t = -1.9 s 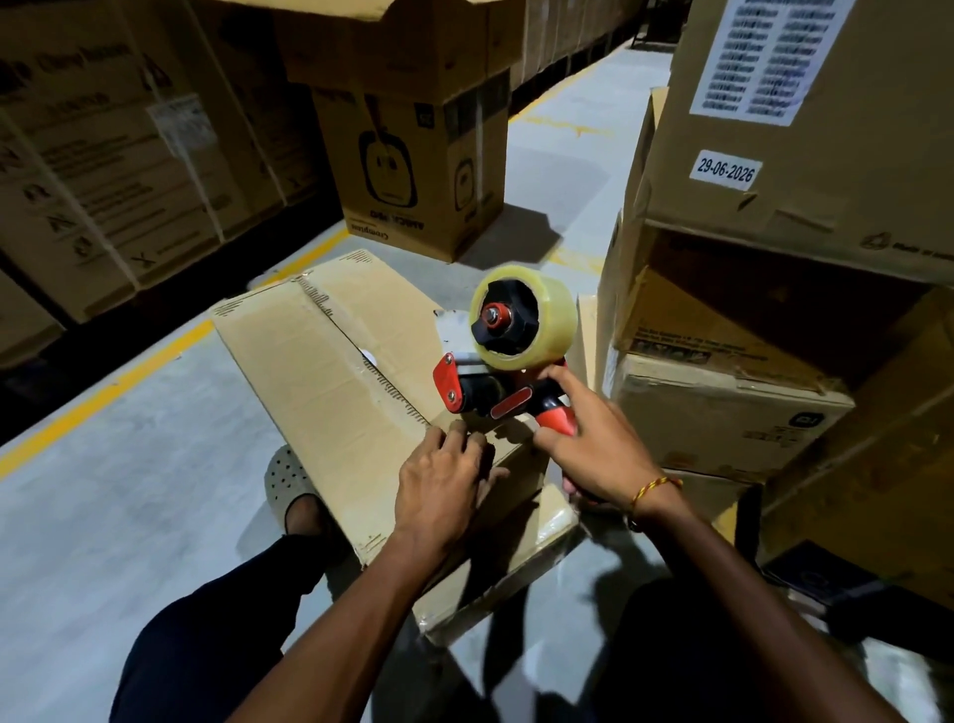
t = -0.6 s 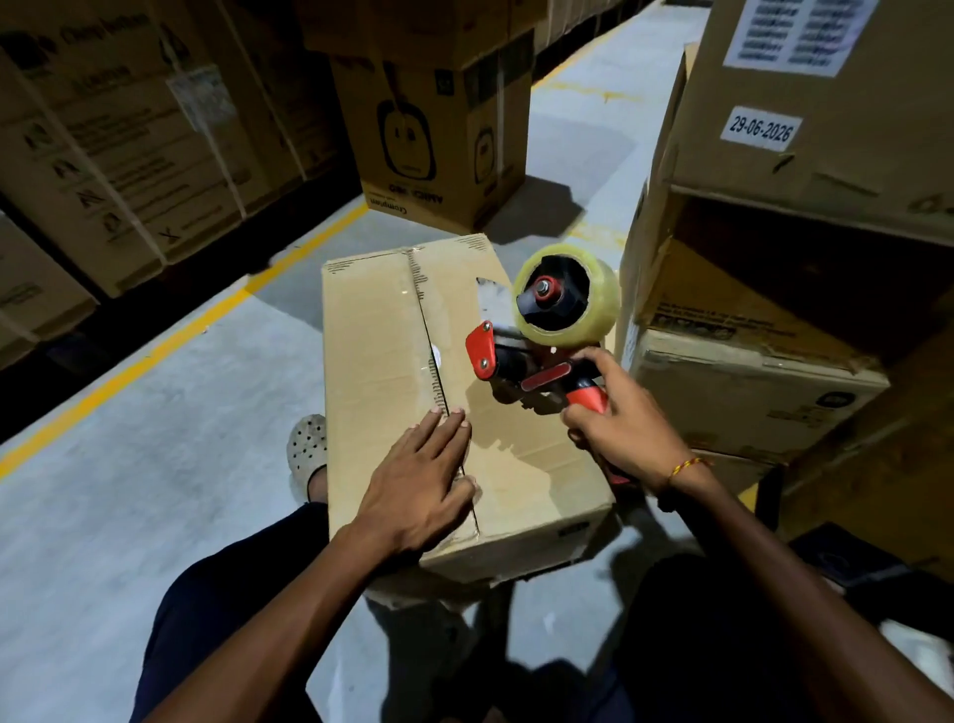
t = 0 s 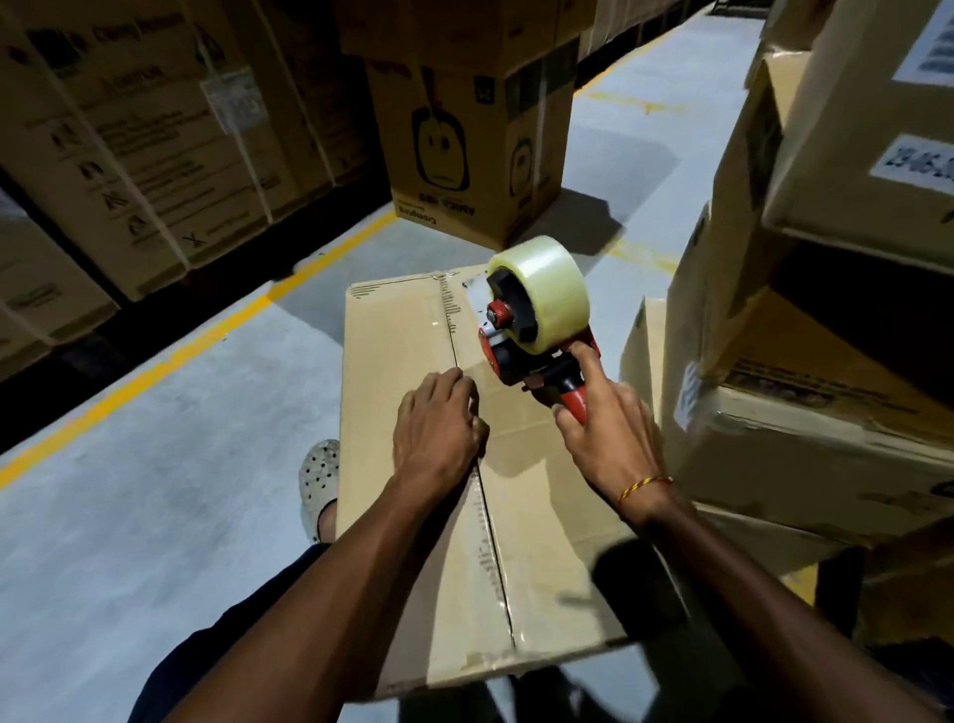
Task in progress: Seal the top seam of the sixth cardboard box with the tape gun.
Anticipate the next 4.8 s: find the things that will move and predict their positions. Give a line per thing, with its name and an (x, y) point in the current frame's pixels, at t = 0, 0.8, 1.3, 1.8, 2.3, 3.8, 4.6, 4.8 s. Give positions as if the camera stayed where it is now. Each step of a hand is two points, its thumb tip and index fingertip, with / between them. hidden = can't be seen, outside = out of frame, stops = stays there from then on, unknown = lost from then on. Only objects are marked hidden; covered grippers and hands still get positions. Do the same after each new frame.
red tape gun with clear tape roll: (537, 334) (499, 275) (499, 276) (501, 282) (606, 382) (501, 447) (369, 487) (372, 484)
plain cardboard box with taped seam: (480, 477) (477, 452) (479, 448) (473, 451) (475, 471) (513, 476) (505, 467) (505, 467)
left hand: (470, 425)/(470, 407) (443, 295)/(448, 279) (448, 285)/(439, 277) (443, 391)/(441, 355) (400, 498)/(357, 458) (338, 471)/(321, 451) (360, 506)/(370, 513) (363, 514)/(362, 515)
right hand: (559, 405)/(566, 343) (526, 336)/(527, 287) (527, 336)/(526, 286) (536, 351)/(525, 289) (603, 478)/(615, 408) (531, 554)/(532, 458) (449, 598)/(427, 479) (451, 598)/(426, 480)

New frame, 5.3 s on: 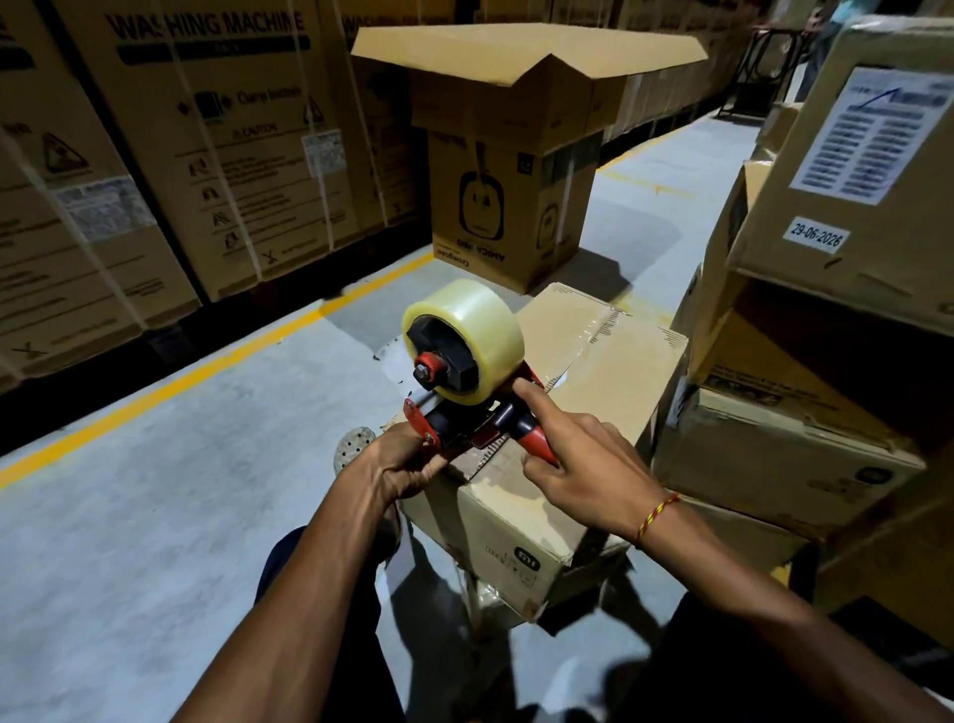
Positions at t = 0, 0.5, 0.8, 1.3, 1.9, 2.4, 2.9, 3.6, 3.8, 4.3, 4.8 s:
red tape gun with clear tape roll: (468, 382) (478, 377) (478, 375) (469, 384) (470, 394) (480, 425) (470, 422) (458, 426) (451, 431) (443, 435) (423, 432)
left hand: (449, 424)/(457, 425) (434, 431)/(443, 398) (433, 441)/(441, 425) (422, 450)/(432, 438) (418, 428)/(423, 421) (393, 420)/(396, 427) (384, 416)/(388, 424) (377, 420)/(382, 430) (381, 425)/(387, 423) (379, 435)/(387, 434) (373, 435)/(380, 439)
right hand: (526, 447)/(510, 368) (537, 445)/(521, 369) (541, 441)/(525, 363) (537, 445)/(518, 367) (538, 456)/(517, 380) (526, 497)/(518, 424) (507, 491)/(506, 418) (503, 494)/(496, 424) (502, 494)/(491, 426) (504, 494)/(478, 427) (498, 487)/(463, 434)

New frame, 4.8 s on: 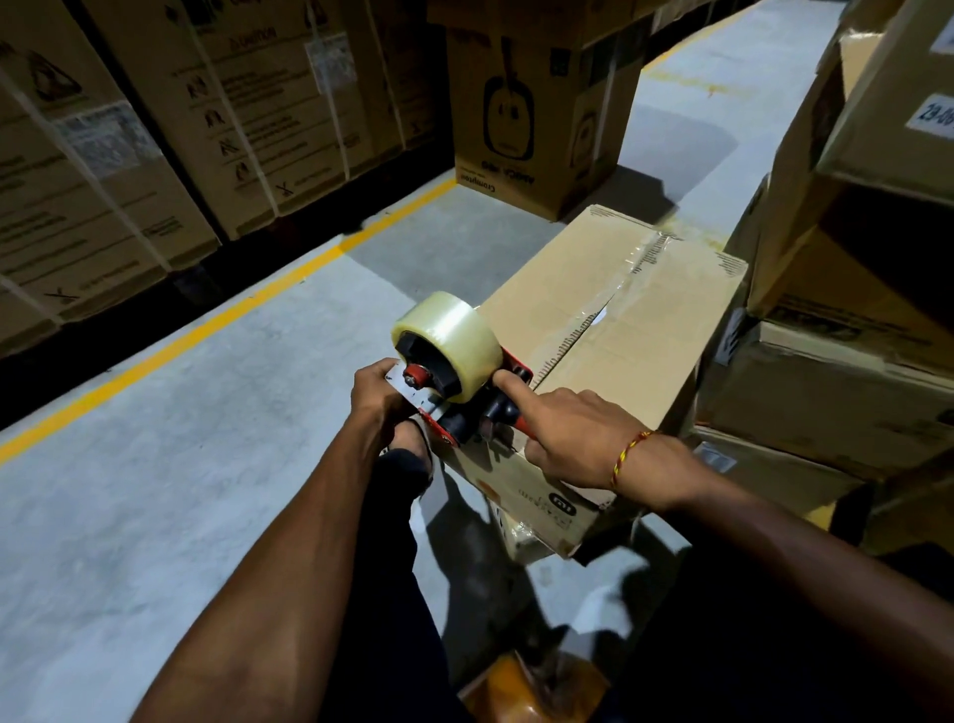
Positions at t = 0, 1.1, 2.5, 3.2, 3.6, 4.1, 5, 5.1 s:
red tape gun with clear tape roll: (453, 376) (514, 411) (495, 356) (523, 384) (558, 408) (548, 377) (565, 403) (566, 403)
plain cardboard box with taped seam: (574, 355) (576, 351) (575, 327) (580, 329) (582, 330) (578, 309) stops
left hand: (401, 377)/(408, 381) (428, 417)/(442, 398) (450, 378)/(427, 324) (492, 403)/(475, 351) (475, 400)/(464, 338) (472, 375)/(470, 321) (509, 391)/(482, 329) (515, 389)/(482, 329)
right hand: (536, 433)/(496, 377) (597, 473)/(558, 398) (555, 421)/(528, 356) (593, 449)/(560, 383) (629, 482)/(592, 405) (609, 447)/(583, 370) (629, 476)/(600, 393) (630, 473)/(601, 393)

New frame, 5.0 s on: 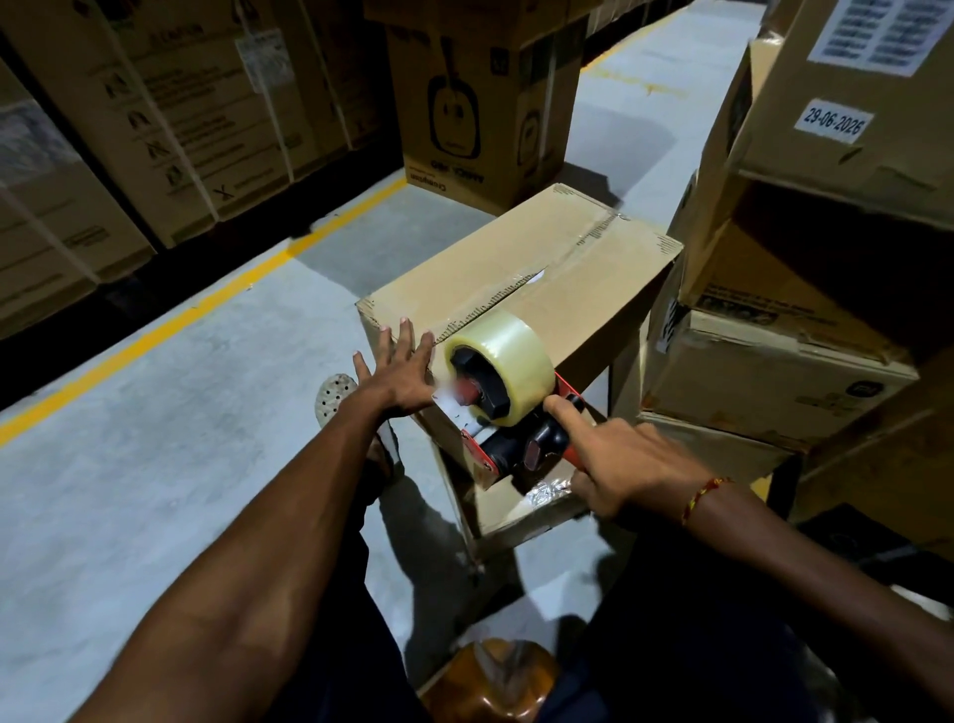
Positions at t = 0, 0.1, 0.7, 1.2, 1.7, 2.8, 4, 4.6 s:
red tape gun with clear tape roll: (502, 400) (503, 400) (503, 401) (510, 407) (571, 379) (492, 272) (495, 291) (495, 291)
left hand: (457, 391)/(429, 330) (462, 388)/(429, 330) (467, 278)/(473, 331) (518, 328)/(502, 343) (456, 407)/(466, 404) (470, 396)/(456, 401) (471, 417)/(465, 423) (479, 428)/(475, 436)
right hand: (568, 466)/(537, 387) (568, 463)/(539, 388) (568, 460)/(532, 404) (563, 468)/(537, 416) (619, 438)/(599, 388) (528, 317)/(513, 274) (485, 418)/(476, 408) (472, 427)/(472, 406)

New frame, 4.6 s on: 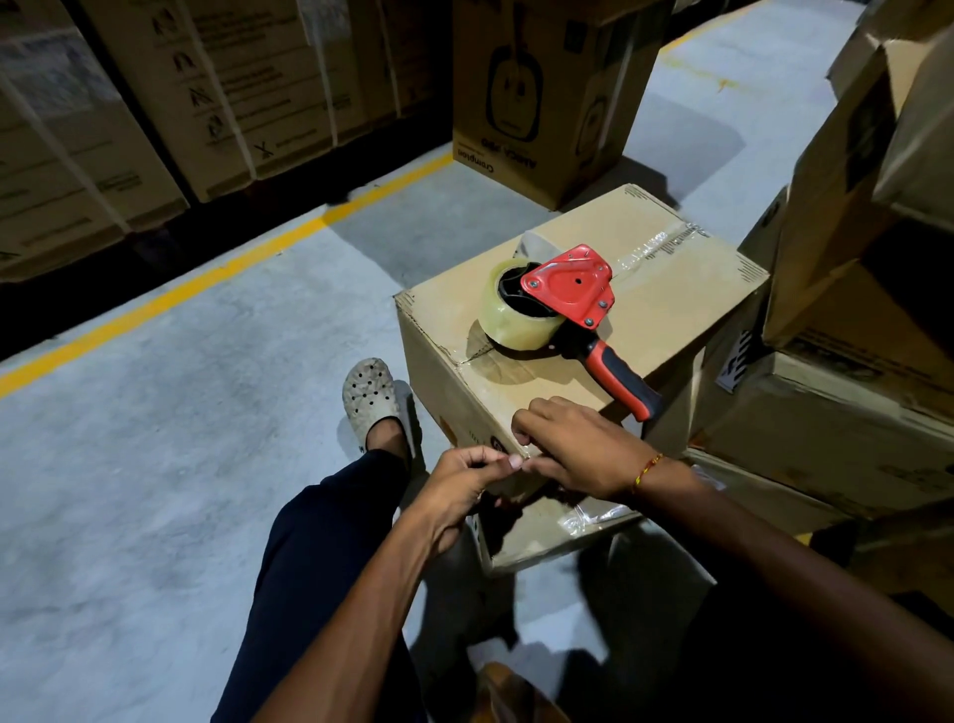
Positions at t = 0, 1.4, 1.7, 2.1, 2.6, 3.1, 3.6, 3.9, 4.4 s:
red tape gun with clear tape roll: (563, 310) (563, 310) (563, 310) (563, 310) (563, 310) (563, 310) (563, 310) (563, 310) (486, 271)
plain cardboard box with taped seam: (581, 322) (581, 322) (581, 322) (581, 322) (581, 322) (581, 322) (575, 319) (563, 309) (554, 309)
left hand: (524, 461)/(519, 470) (440, 377)/(435, 386) (462, 376)/(438, 349) (420, 295)/(406, 301) (411, 289)/(384, 284) (477, 378)/(436, 355) (542, 442)/(524, 408) (436, 406)/(431, 375) (444, 388)/(423, 344)
right hand: (518, 460)/(520, 435) (463, 406)/(483, 381) (480, 392)/(504, 394) (484, 395)/(502, 409) (482, 397)/(502, 406) (513, 410)/(517, 410) (556, 442)/(555, 423) (465, 409)/(466, 394) (496, 345)/(506, 329)

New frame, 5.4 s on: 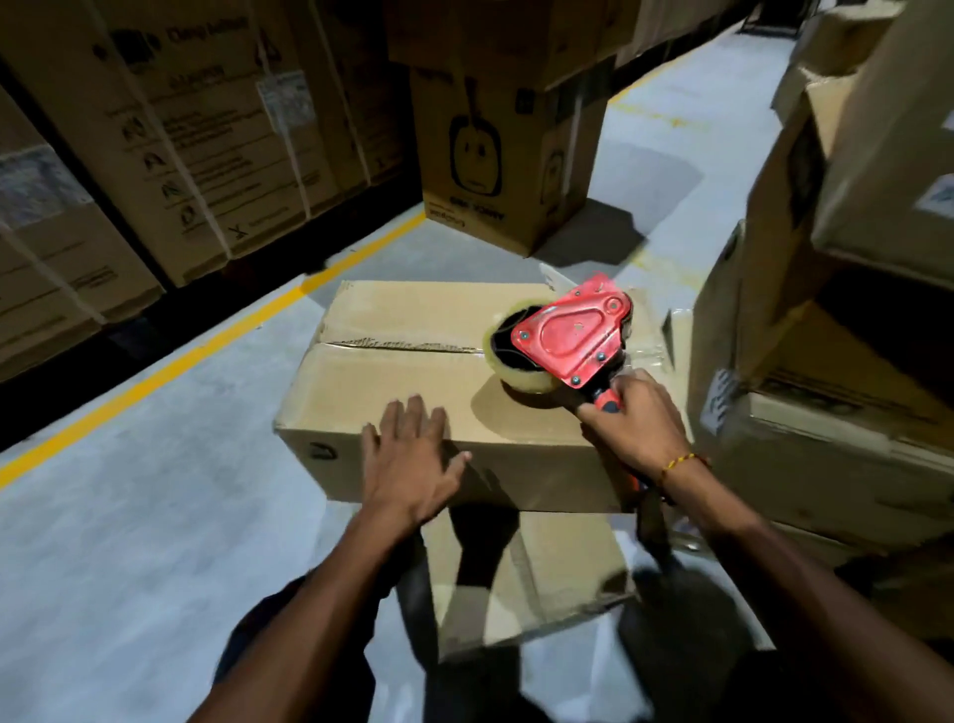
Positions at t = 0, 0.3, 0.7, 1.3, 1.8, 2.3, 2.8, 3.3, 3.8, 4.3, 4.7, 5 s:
red tape gun with clear tape roll: (566, 346) (645, 364) (558, 420) (557, 327) (570, 354) (617, 450) (583, 508) (541, 478) (556, 477) (532, 481) (525, 484) (517, 463)
plain cardboard box with taped seam: (477, 380) (485, 383) (433, 396) (457, 376) (481, 379) (534, 419) (579, 440) (591, 474) stops
left hand: (465, 447)/(439, 401) (542, 444)/(493, 391) (465, 453)/(387, 465) (431, 424)/(392, 396) (422, 436)/(405, 407) (450, 510)/(437, 461) (453, 459)/(439, 445) (467, 427)/(505, 452) (398, 418)/(438, 449) (470, 419)/(488, 441) (478, 443)/(508, 461) (454, 424)/(474, 440)
right hand: (586, 410)/(616, 416) (641, 432)/(675, 453) (580, 495)/(616, 500) (570, 394)/(590, 398) (593, 419)/(615, 417) (642, 535)/(665, 525) (620, 586)/(655, 584) (604, 575)/(657, 541) (587, 548)/(632, 550) (565, 590)/(597, 591) (546, 612)/(572, 509) (574, 552)/(567, 469)

